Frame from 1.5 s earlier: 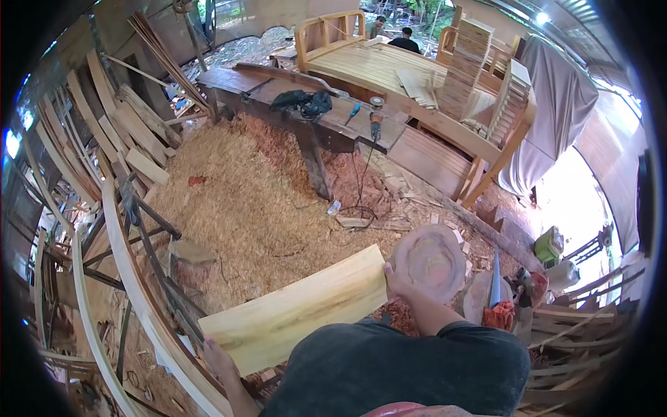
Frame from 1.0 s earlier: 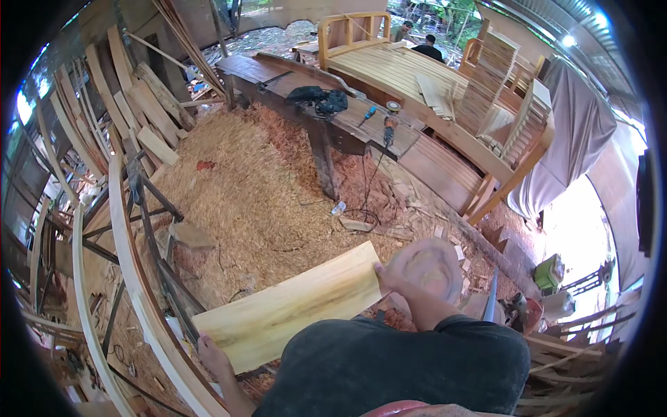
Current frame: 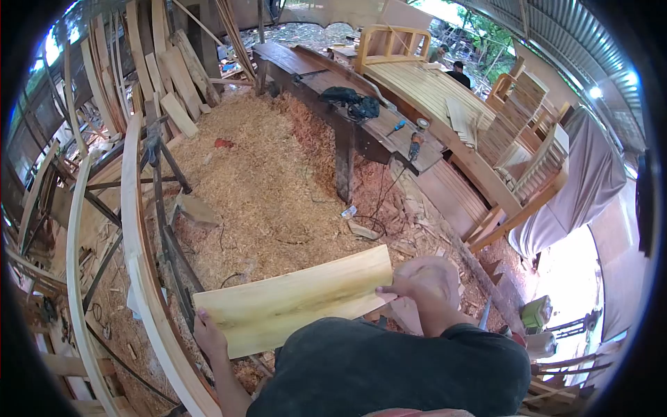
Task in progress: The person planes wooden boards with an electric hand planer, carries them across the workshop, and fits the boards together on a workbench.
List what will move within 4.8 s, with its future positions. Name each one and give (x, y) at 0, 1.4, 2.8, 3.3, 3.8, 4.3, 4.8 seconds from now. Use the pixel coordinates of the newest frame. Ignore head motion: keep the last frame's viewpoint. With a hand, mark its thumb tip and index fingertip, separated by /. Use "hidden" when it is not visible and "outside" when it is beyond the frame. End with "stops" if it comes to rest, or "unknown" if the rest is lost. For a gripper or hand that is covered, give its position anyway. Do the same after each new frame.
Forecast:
wide yellowish wooden boards: (295, 299) (265, 306) (299, 266) (265, 289) (249, 276) (235, 243) (240, 238)
left hand: (201, 310)/(207, 312) (166, 335)/(137, 322) (163, 332)/(142, 328) (157, 326)/(139, 323) (145, 319)/(139, 321) (152, 322)/(148, 322) (154, 321)/(149, 321)
right hand: (375, 292)/(377, 282) (261, 287)/(288, 284) (289, 242)/(313, 248) (254, 265)/(284, 270) (236, 254)/(262, 257) (218, 224)/(240, 225) (226, 219)/(249, 220)

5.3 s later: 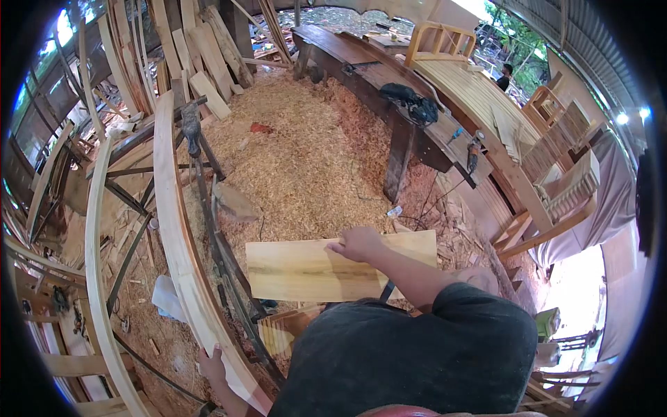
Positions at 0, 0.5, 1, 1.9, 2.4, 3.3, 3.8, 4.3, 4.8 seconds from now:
wide yellowish wooden boards: (342, 268) (333, 249) (306, 253) (291, 265) (295, 279) (328, 277) (322, 277) (328, 277) (328, 276)
left hand: (218, 347)/(208, 346) (215, 348)/(208, 344) (216, 348)/(209, 345) (215, 349)/(200, 349) (221, 340)/(206, 335) (227, 299)/(222, 296) (227, 304)/(222, 302) (232, 300)/(221, 296) (232, 300)/(226, 298)
right hand: (329, 247)/(347, 243) (330, 225)/(352, 226) (307, 228)/(331, 226) (297, 239)/(323, 228) (283, 264)/(306, 242) (330, 250)/(345, 239) (320, 249)/(336, 238) (327, 249)/(343, 239) (327, 249)/(341, 239)

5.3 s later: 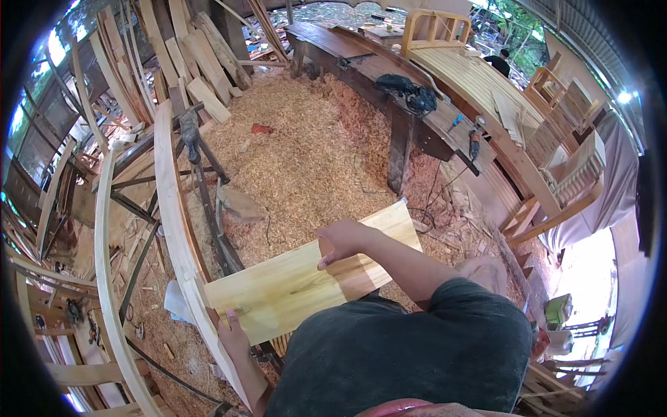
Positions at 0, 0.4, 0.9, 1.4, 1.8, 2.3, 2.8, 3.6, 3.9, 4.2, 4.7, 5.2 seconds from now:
wide yellowish wooden boards: (318, 276) (316, 277) (252, 288) (201, 359) outside (217, 401) (215, 385) (219, 396) (225, 405) (223, 397) (203, 373) (207, 364)
left hand: (228, 310)/(225, 307) (228, 320)/(224, 317) (222, 375)/(212, 369) outside outside outside outside outside outside outside outside (216, 395)/(189, 385)
right hand: (324, 270)/(325, 239) (331, 267)/(318, 243) (270, 244)/(261, 236) (182, 338)/(167, 339) (198, 392)/(179, 393) (200, 389)/(185, 387) (202, 382)/(188, 380) (199, 379)/(183, 376) (202, 383)/(186, 381) (203, 379)/(188, 377) (190, 360)/(175, 359) (377, 306)/(379, 302)

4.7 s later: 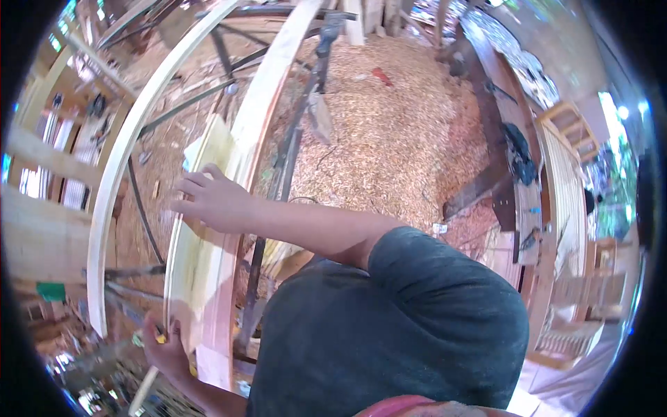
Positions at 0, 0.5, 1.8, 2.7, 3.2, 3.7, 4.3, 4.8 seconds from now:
wide yellowish wooden boards: (196, 240) (201, 226) (215, 158) (176, 201) (194, 243) (189, 246) (192, 217) (186, 135)
left hand: (172, 327)/(148, 316) (190, 270)/(171, 242) (264, 162)/(255, 127) (187, 223)/(160, 204) (197, 236)/(174, 236) (192, 231)/(173, 238) (195, 209)/(176, 212) (221, 86)/(217, 78)
right hand: (197, 219)/(182, 208) (375, 292)/(377, 290) (413, 310)/(410, 313) (437, 285)/(436, 288) (396, 266)/(397, 269) (293, 166)/(290, 151) (228, 120)/(222, 113) (295, 70)/(285, 82)

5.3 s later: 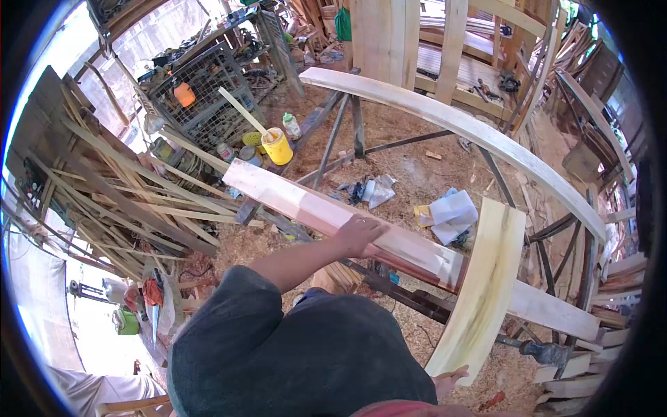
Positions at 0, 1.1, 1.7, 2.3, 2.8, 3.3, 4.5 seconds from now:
wide yellowish wooden boards: (482, 294) (482, 273) stops
short narrow pale board: (377, 242) (365, 234) (316, 217) (318, 215) (311, 218) (268, 225) (230, 212)
left hand: (369, 253)/(388, 227) (354, 241)/(367, 224) (299, 209)/(308, 199) (300, 207)/(308, 200) (306, 209)/(314, 196) (266, 282)/(271, 268) (240, 324)/(242, 325)
right hand: (474, 374)/(467, 362) (469, 367)/(465, 364) (419, 271)/(429, 246) (420, 270)/(429, 257) (422, 269)/(430, 254) (324, 251)/(327, 227) (254, 206)/(258, 181)

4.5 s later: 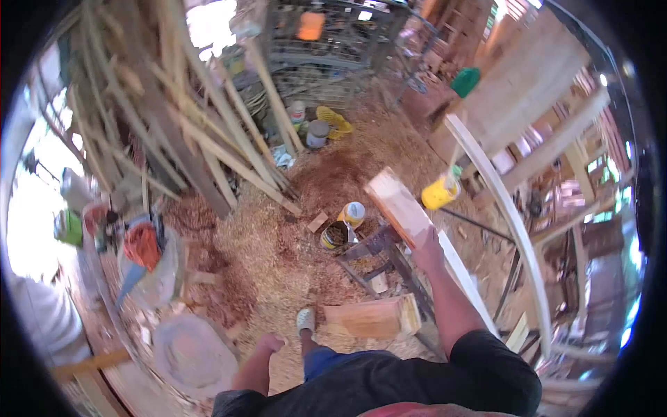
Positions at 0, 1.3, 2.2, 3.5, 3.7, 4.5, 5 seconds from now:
short narrow pale board: (459, 276) (477, 298) (469, 290) (465, 277) (463, 277) hidden hidden
left hand: (283, 343)/(278, 342) (344, 368)/(337, 364) (331, 366)/(331, 363) (290, 349)/(281, 340) (274, 340)/(264, 334) (308, 392)/(297, 386) outside
right hand: (417, 249)/(433, 227) (477, 337)/(492, 324) (461, 285)/(465, 276) (449, 278)/(456, 264) (449, 277)/(456, 262) (415, 277)/(418, 258) (402, 290)/(407, 275)

